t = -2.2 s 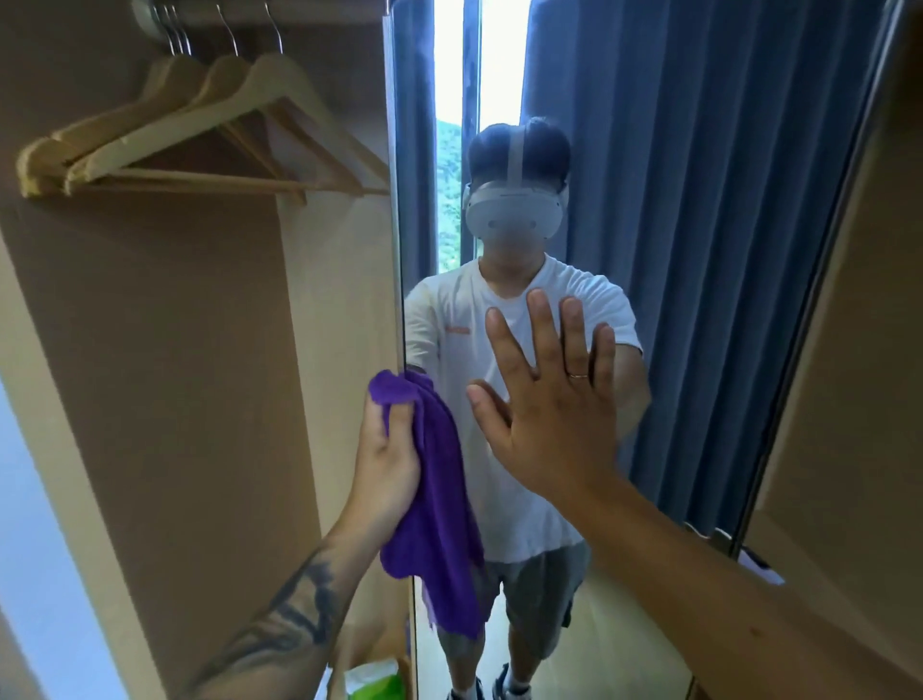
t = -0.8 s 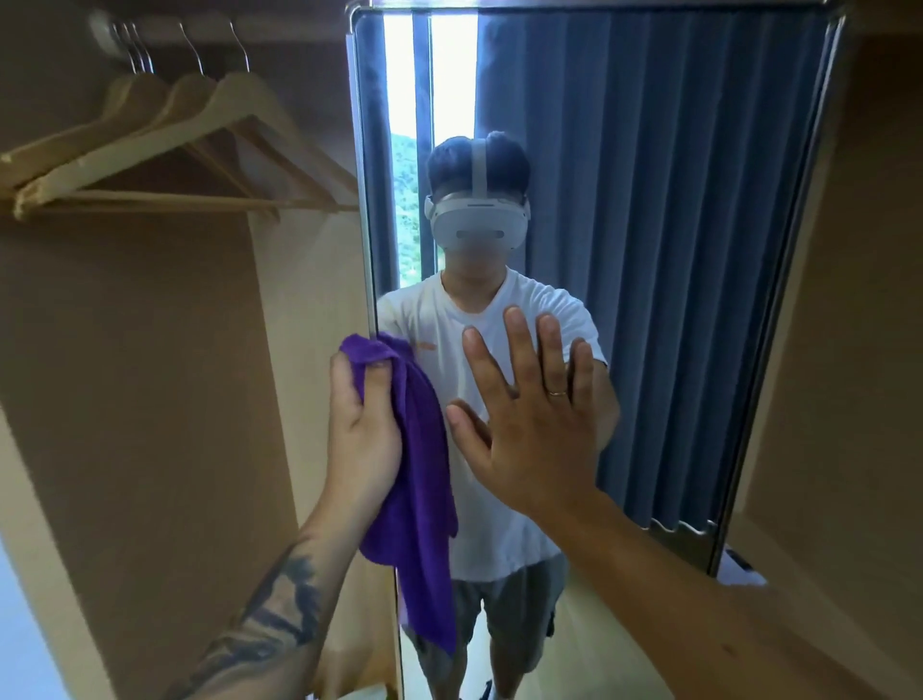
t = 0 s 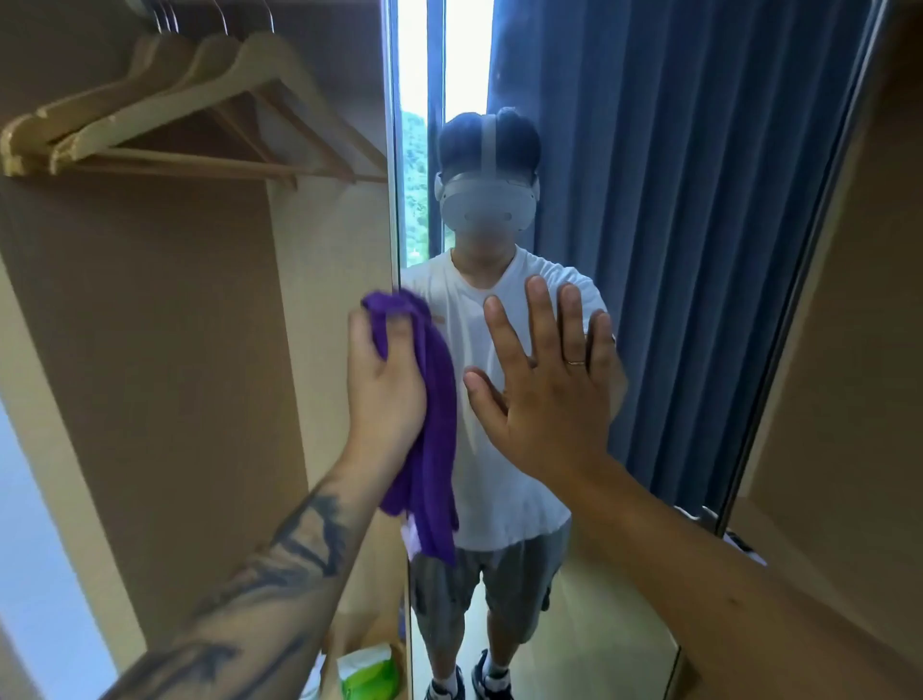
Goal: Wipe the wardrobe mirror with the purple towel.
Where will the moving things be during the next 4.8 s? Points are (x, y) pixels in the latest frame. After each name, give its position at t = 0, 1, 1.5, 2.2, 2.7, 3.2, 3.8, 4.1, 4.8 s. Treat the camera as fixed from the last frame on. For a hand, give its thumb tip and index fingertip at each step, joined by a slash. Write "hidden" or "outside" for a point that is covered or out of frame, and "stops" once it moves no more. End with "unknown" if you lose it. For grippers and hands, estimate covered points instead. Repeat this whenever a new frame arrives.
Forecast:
purple towel: (428, 421) (427, 516) (431, 542) (416, 480) (416, 483) (420, 542) (426, 538) (419, 578) (428, 558)
left hand: (394, 306)/(410, 311) (403, 423)/(419, 422) (403, 440)/(418, 439) (390, 392)/(400, 389) (388, 396)/(406, 402) (388, 459)/(409, 465) (399, 446)/(409, 440) (404, 482)/(407, 471) (402, 467)/(406, 457)
right hand: (478, 362)/(505, 294) (481, 362)/(506, 297) (488, 485)/(514, 419) (489, 485)/(516, 423) (488, 485)/(517, 423) (488, 487)/(518, 429) (485, 492)/(518, 430) stops

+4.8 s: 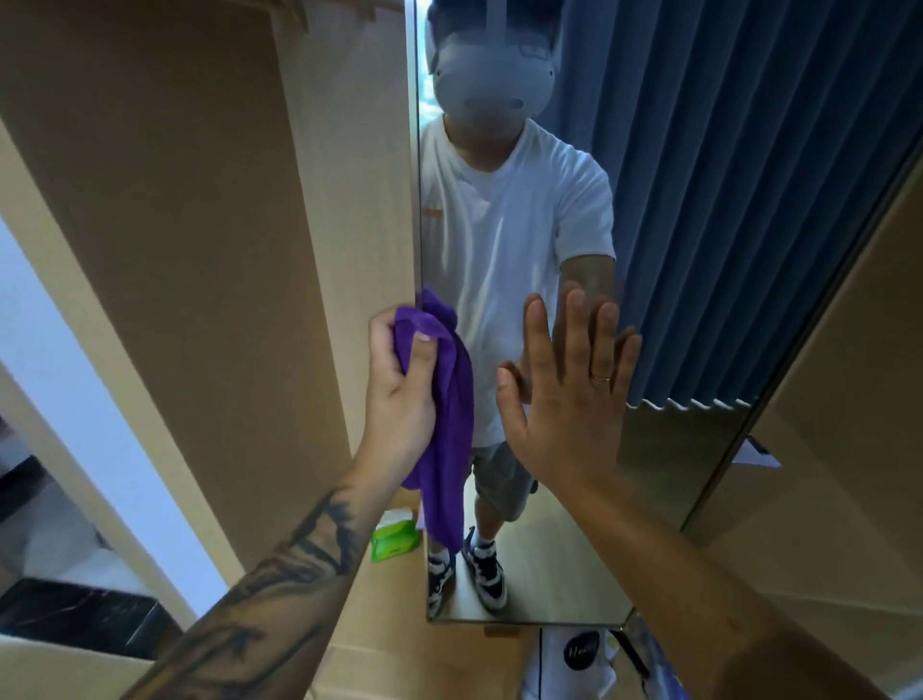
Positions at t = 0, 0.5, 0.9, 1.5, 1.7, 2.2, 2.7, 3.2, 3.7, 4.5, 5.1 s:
purple towel: (447, 419) (448, 434) (442, 410) (444, 441) (452, 499) (448, 502) (446, 514) (444, 525) (445, 508) (438, 480) (444, 511)
left hand: (424, 331)/(427, 321) (426, 345)/(429, 333) (420, 326)/(423, 315) (421, 359)/(429, 350) (426, 425)/(438, 422) (426, 431)/(437, 429) (427, 441)/(438, 446) (424, 455)/(436, 458) (428, 438)/(442, 446) (424, 405)/(432, 406) (432, 432)/(433, 425)
right hand: (508, 365)/(547, 303) (508, 366)/(548, 305) (508, 378)/(547, 320) (498, 438)/(528, 386) (498, 438)/(527, 385) (501, 439)/(526, 384) (500, 439)/(529, 383) (497, 445)/(529, 389) (498, 442)/(530, 388) (494, 451)/(530, 393) (495, 452)/(529, 394)

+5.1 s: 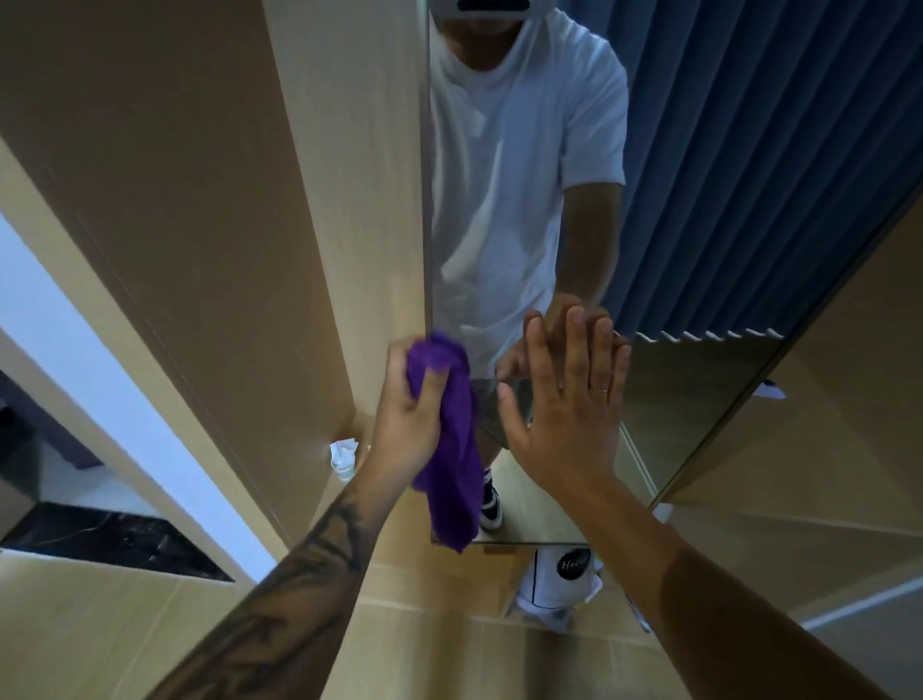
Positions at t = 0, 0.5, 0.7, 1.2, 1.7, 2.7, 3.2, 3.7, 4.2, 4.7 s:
purple towel: (453, 440) (441, 467) (431, 453) (437, 446) (427, 440) (439, 464) (439, 472) (438, 488) (435, 500) (446, 500)
left hand: (439, 359)/(440, 351) (442, 405)/(437, 398) (436, 406)/(432, 397) (440, 385)/(431, 379) (440, 403)/(428, 385) (444, 442)/(427, 408) (448, 461)/(427, 429) (443, 479)/(427, 448) (441, 491)/(427, 463) (452, 480)/(428, 454)
right hand: (506, 380)/(545, 318) (489, 439)/(528, 381) (492, 443)/(526, 385) (486, 443)/(524, 385) (484, 442)/(525, 384) (481, 444)/(522, 385) (488, 450)/(525, 389) (491, 453)/(525, 389) (487, 486)/(507, 420) (502, 487)/(507, 419)

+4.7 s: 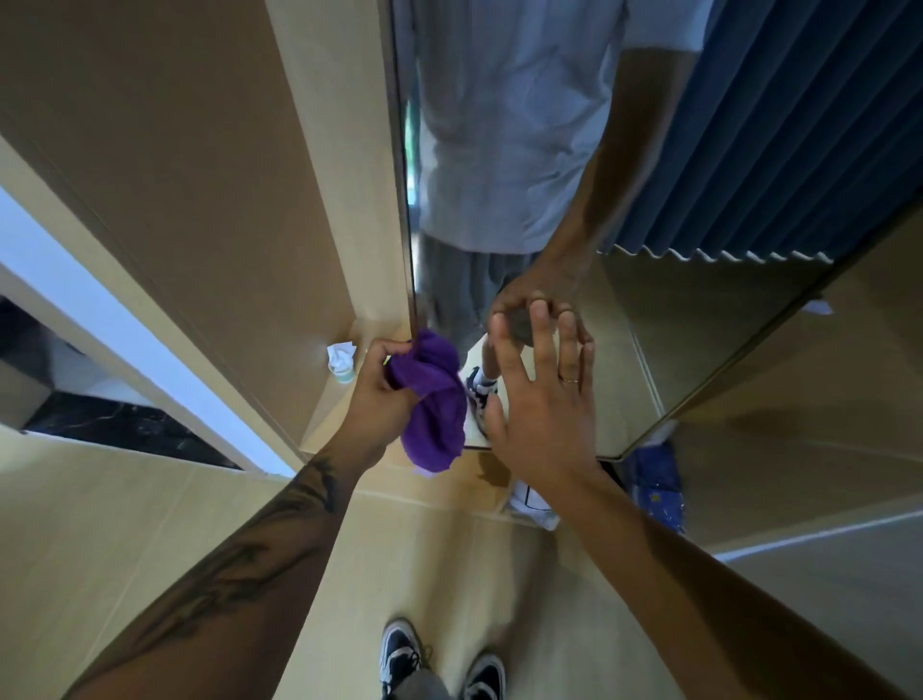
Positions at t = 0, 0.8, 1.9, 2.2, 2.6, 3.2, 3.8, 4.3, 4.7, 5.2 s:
purple towel: (433, 404) (422, 420) (418, 441) (425, 445) (428, 435) (426, 456) (428, 447) (430, 446) (428, 434) (427, 430)
left hand: (440, 383)/(414, 353) (435, 407)/(413, 376) (428, 432)/(416, 407) (432, 442)/(419, 412) (433, 428)/(417, 404) (440, 452)/(419, 423) (437, 440)/(419, 413) (440, 439)/(420, 413) (439, 434)/(418, 407) (435, 429)/(414, 401)
right hand: (497, 393)/(507, 316) (502, 409)/(516, 340) (476, 418)/(507, 363) (475, 418)/(501, 363) (474, 412)/(502, 365) (478, 414)/(498, 369) (480, 439)/(502, 395) (464, 439)/(498, 406) (485, 442)/(498, 407) (486, 445)/(496, 407)

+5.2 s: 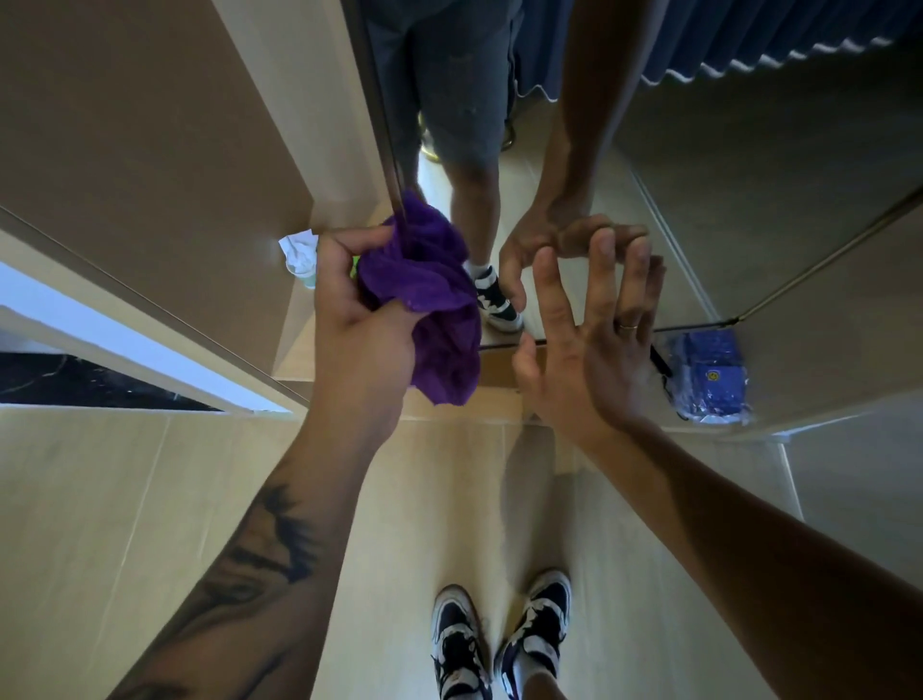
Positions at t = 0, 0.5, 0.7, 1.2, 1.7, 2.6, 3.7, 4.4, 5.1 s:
purple towel: (431, 303) (430, 300) (437, 366) (440, 382) (444, 366) (440, 385) (549, 394) (487, 380) (517, 376)
left hand: (446, 300)/(397, 251) (435, 301)/(389, 251) (439, 355)/(419, 319) (439, 364)/(417, 328) (448, 355)/(416, 321) (447, 381)/(422, 335) (437, 343)/(382, 268) (421, 288)/(426, 271) (417, 288)/(421, 270)
right hand: (531, 326)/(556, 243) (524, 333)/(556, 246) (524, 336)/(553, 248) (531, 345)/(552, 251) (533, 349)/(553, 258) (526, 350)/(553, 265) (565, 364)/(545, 350) (493, 383)/(497, 361) (522, 381)/(522, 354)

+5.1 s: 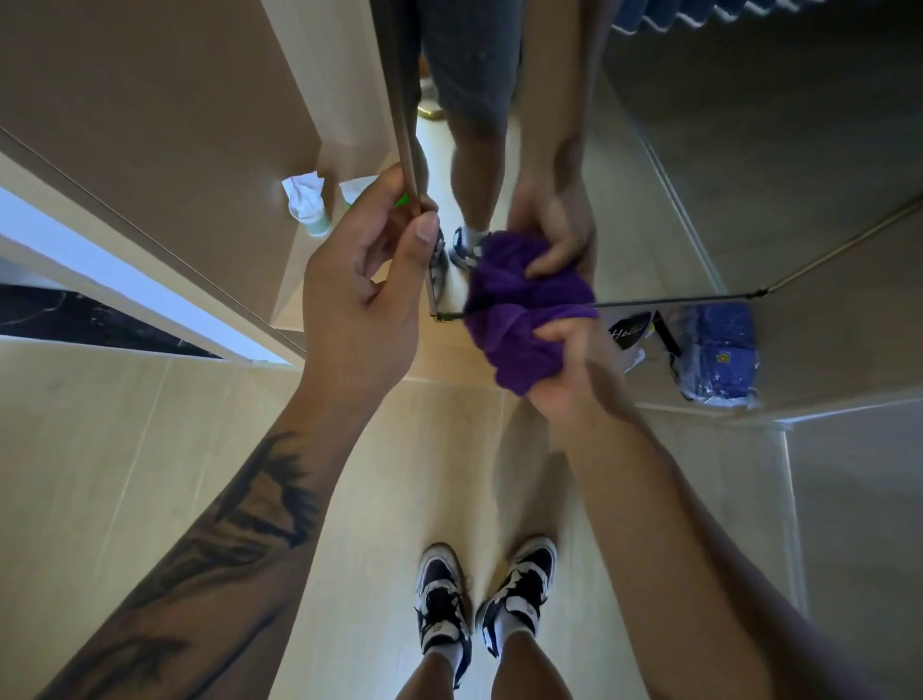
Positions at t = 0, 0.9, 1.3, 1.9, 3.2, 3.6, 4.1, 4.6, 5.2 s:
purple towel: (522, 335) (527, 329) (492, 334) (453, 343) (515, 342) (558, 340) (668, 323) (686, 316) (456, 330)
left hand: (420, 222)/(426, 203) (418, 212)/(415, 197) (420, 216)/(413, 196) (419, 210)/(412, 199) (425, 222)/(429, 199) (437, 219)/(448, 205) (435, 216)/(438, 211) (434, 213)/(442, 203) (424, 212)/(432, 201)
right hand: (528, 341)/(529, 312) (527, 330)/(558, 306) (487, 341)/(520, 313) (443, 358)/(467, 320) (507, 348)/(534, 319) (556, 341)/(601, 305) (648, 333)/(694, 299) (678, 327)/(706, 301) (453, 350)/(471, 308)

